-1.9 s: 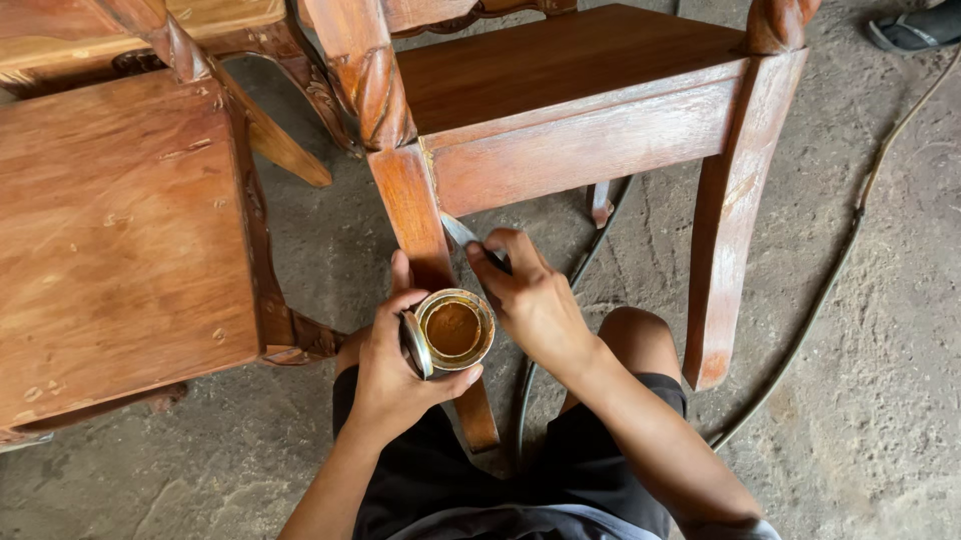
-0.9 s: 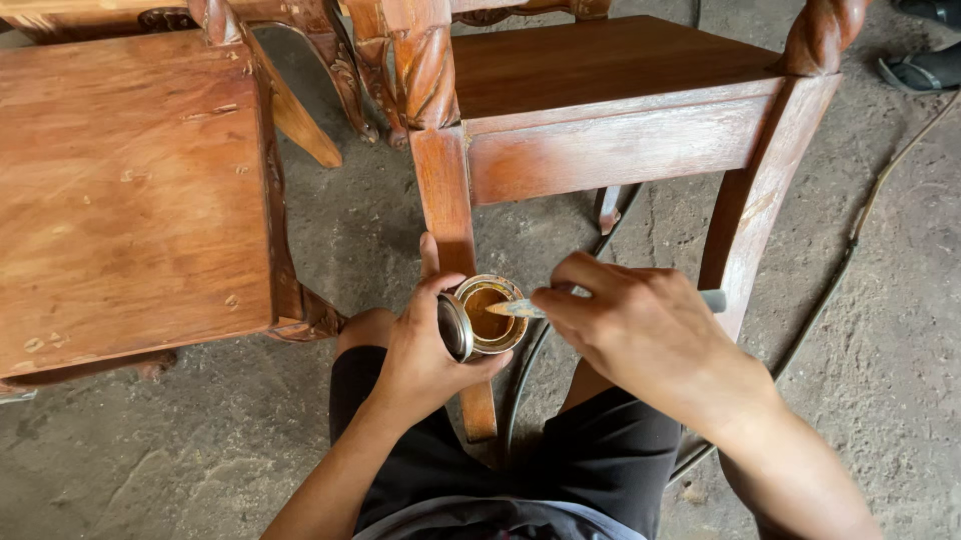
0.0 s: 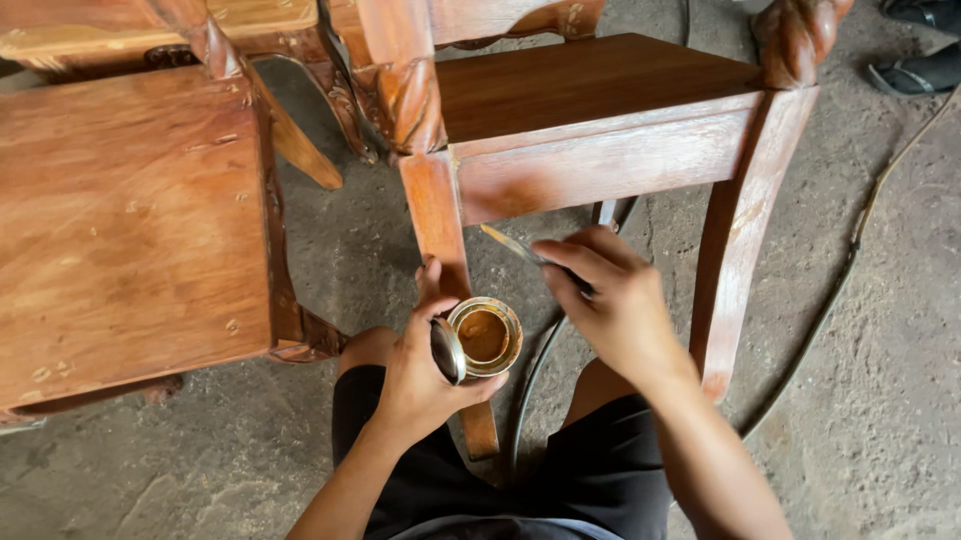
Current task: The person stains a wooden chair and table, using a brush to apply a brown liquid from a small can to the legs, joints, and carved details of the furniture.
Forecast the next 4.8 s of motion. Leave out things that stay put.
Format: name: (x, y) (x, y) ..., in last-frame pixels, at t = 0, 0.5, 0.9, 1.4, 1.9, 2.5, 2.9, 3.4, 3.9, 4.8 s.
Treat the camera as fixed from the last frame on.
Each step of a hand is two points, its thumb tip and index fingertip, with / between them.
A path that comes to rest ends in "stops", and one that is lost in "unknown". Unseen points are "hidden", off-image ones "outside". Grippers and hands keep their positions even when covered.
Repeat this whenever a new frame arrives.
small open metal can of brown stain with its lid: (480, 336) (477, 346) (475, 344) (471, 352) (490, 344) (515, 365) (592, 370) (599, 372) (599, 375) (508, 308)
small black-handled applicator knife: (533, 256) (496, 236) (490, 241) (492, 259) (515, 231) (781, 388) hidden hidden hidden (738, 369)
left hand: (501, 374)/(449, 301) (497, 384)/(450, 309) (497, 381)/(450, 307) (485, 392)/(452, 314) (503, 387)/(468, 307) (531, 406)/(498, 316) (600, 410)/(583, 326) (605, 417)/(584, 322) (611, 417)/(582, 320) (526, 351)/(485, 263)
right hand: (549, 273)/(537, 251) (512, 269)/(497, 239) (503, 275)/(488, 244) (503, 296)/(493, 265) (541, 264)/(517, 232) (753, 405)/(758, 388) outside outside outside (744, 396)/(759, 362)

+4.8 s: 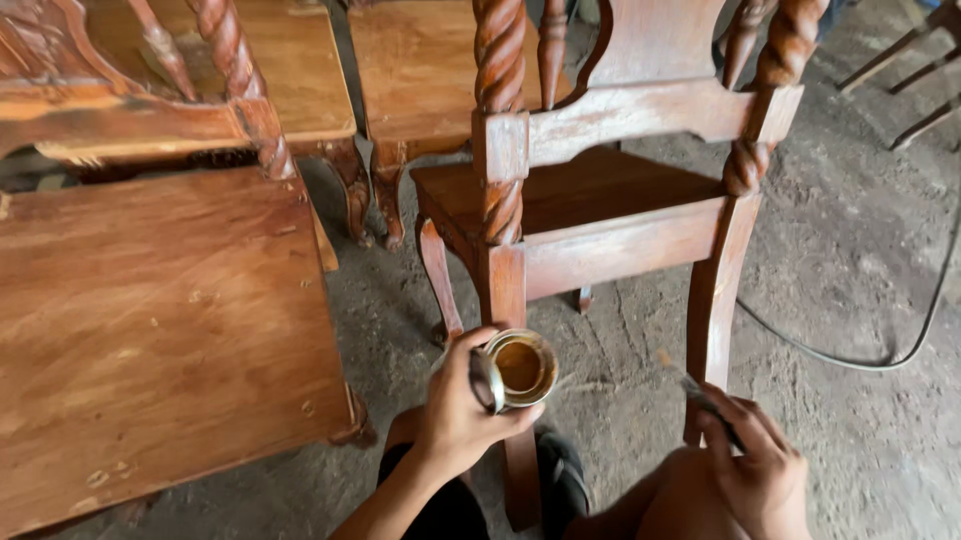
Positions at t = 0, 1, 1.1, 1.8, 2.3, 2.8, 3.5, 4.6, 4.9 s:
small open metal can of brown stain with its lid: (517, 369) (446, 354) (455, 355) (476, 373) (441, 380) (448, 407) (454, 410) (454, 416) (450, 420)
small black-handled applicator knife: (698, 395) (567, 343) (560, 338) (500, 361) (571, 227) (549, 187) (536, 195) (552, 185) (557, 181)
left hand: (536, 405)/(492, 332) (477, 386)/(423, 323) (483, 388)/(426, 321) (496, 392)/(456, 335) (468, 411)/(408, 349) (471, 434)/(419, 378) (479, 434)/(428, 376) (477, 441)/(439, 380) (472, 452)/(453, 393)
right hand: (707, 416)/(712, 386) (570, 360)/(571, 332) (571, 358)/(573, 331) (554, 371)/(511, 352) (566, 249)/(568, 223) (558, 209)/(553, 182) (538, 231)/(537, 198) (560, 222)/(554, 188) (565, 216)/(560, 181)

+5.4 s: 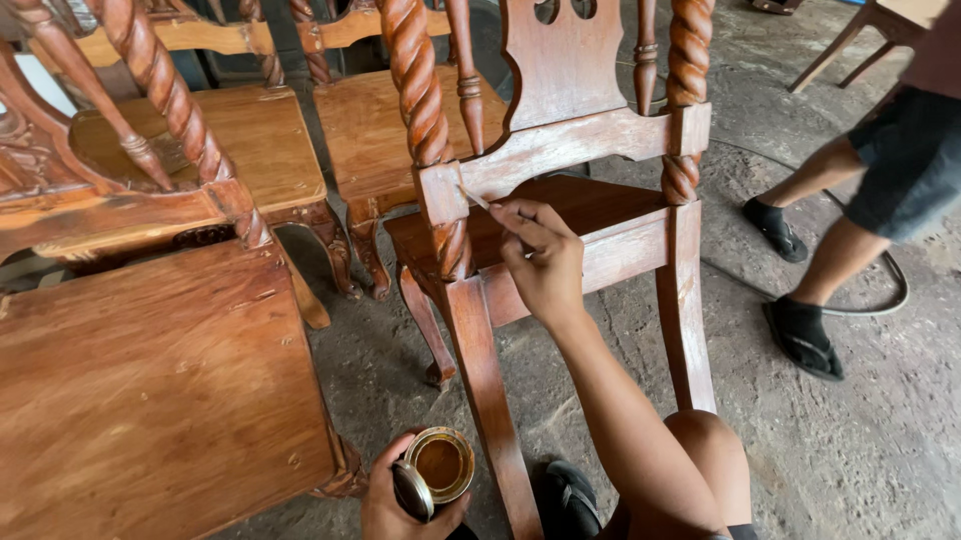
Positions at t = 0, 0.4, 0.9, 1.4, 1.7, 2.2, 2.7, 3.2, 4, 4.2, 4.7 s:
small open metal can of brown stain with its lid: (437, 463) (440, 466) (440, 469) (437, 468) (408, 433) (446, 510) outside outside (123, 459) (117, 423) (141, 420)
small black-handled applicator knife: (488, 207) (487, 209) (488, 264) (523, 276) (509, 328) (527, 377) (502, 434) (427, 349) (383, 348) (399, 356) (385, 340)
left hand: (462, 491)/(410, 432) (466, 493)/(412, 436) (465, 493)/(411, 436) (465, 495)/(418, 437) (442, 457)/(371, 408) outside/(394, 471) outside/(342, 472) outside/(198, 414) outside/(149, 351) (174, 525)/(146, 321) (186, 519)/(159, 322)
right hand: (512, 239)/(496, 210) (517, 238)/(493, 208) (493, 261)/(486, 241) (522, 278)/(517, 245) (510, 344)/(506, 306) (531, 396)/(528, 368) (514, 461)/(501, 421) (432, 379)/(437, 332) (364, 400)/(381, 338) (384, 405)/(397, 348) (379, 395)/(388, 331)

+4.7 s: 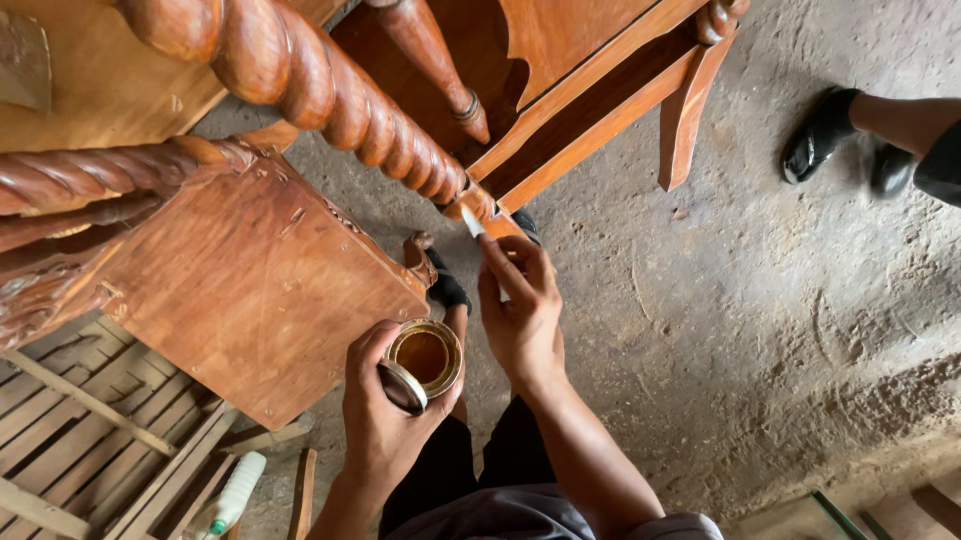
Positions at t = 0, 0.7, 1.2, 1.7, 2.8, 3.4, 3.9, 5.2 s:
small black-handled applicator knife: (478, 229) (506, 211) (495, 209) (494, 199) (489, 213) (489, 214) (479, 231) (489, 217)
left hand: (457, 370)/(393, 324) (449, 379)/(380, 324) (452, 375)/(374, 315) stops
right hand: (488, 266)/(484, 235) (530, 227)/(515, 201) (520, 234)/(505, 211) (514, 231)/(504, 209) (498, 251)/(490, 227) (489, 254)/(487, 226) (482, 268)/(480, 238) (503, 254)/(494, 227)

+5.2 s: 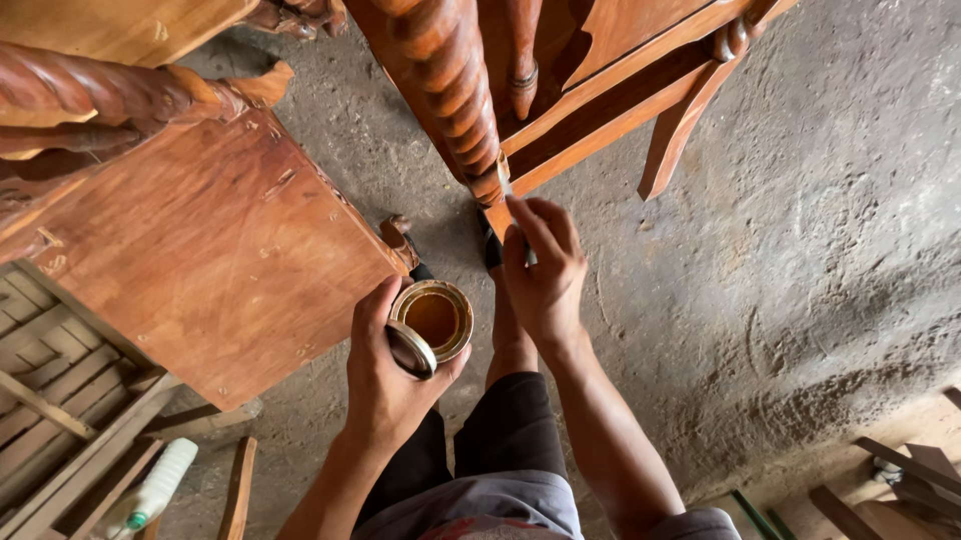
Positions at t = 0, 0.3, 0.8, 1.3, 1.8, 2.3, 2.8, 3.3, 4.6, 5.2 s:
small open metal can of brown stain with its lid: (429, 321) (431, 325) (438, 326) (438, 324) (468, 284) (471, 278) (437, 276) (429, 289) stops
small black-handled applicator knife: (508, 193) (503, 190) (503, 190) (493, 189) (520, 286) (501, 276) (543, 240) (509, 177) (477, 192) (491, 172)
left hand: (461, 342)/(392, 275) (462, 344)/(395, 280) (467, 347)/(402, 281) (467, 344)/(399, 281) (477, 310)/(451, 258) (474, 291)/(458, 255) (460, 304)/(407, 250) (452, 311)/(400, 259) (457, 310)/(411, 256) (456, 310)/(411, 256)
right hand: (517, 231)/(512, 203) (510, 223)/(509, 196) (505, 222)/(506, 197) (498, 230)/(501, 203) (541, 311)/(534, 286) (520, 295)/(512, 269) (543, 258)/(546, 230) (520, 206)/(521, 173) (479, 234)/(487, 200) (507, 213)/(508, 177)

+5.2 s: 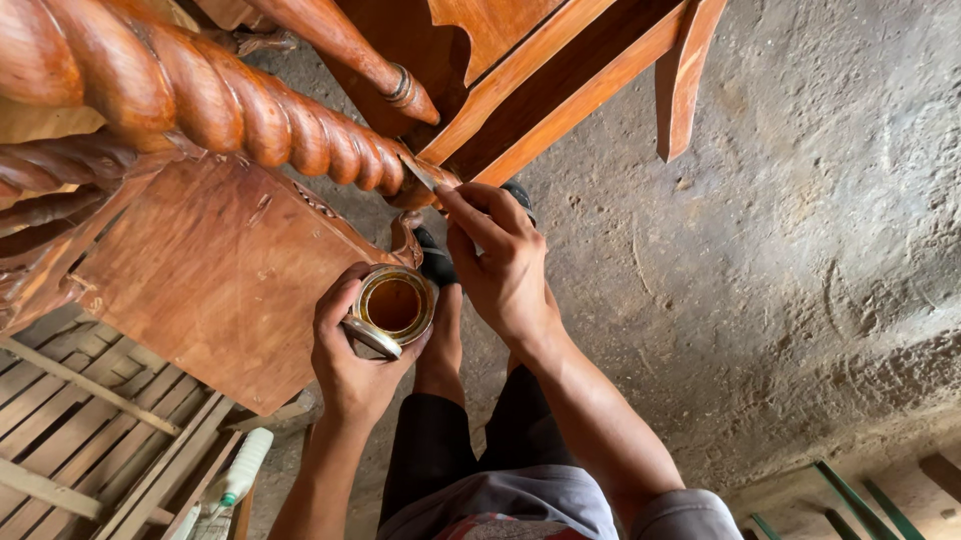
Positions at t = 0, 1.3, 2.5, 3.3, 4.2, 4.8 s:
small open metal can of brown stain with its lid: (392, 306) (392, 298) (401, 298) (415, 292) stops
small black-handled applicator knife: (431, 183) (430, 208) (453, 181) (420, 185) (430, 176) (433, 190)
left hand: (426, 325)/(355, 284) (429, 317)/(349, 283) (443, 309)/(353, 281) (456, 305)/(370, 281) stops
right hand: (459, 223)/(448, 187) (451, 247)/(442, 213) (479, 196)/(463, 178) (451, 219)/(430, 189) (460, 202)/(441, 177) (461, 210)/(437, 186)

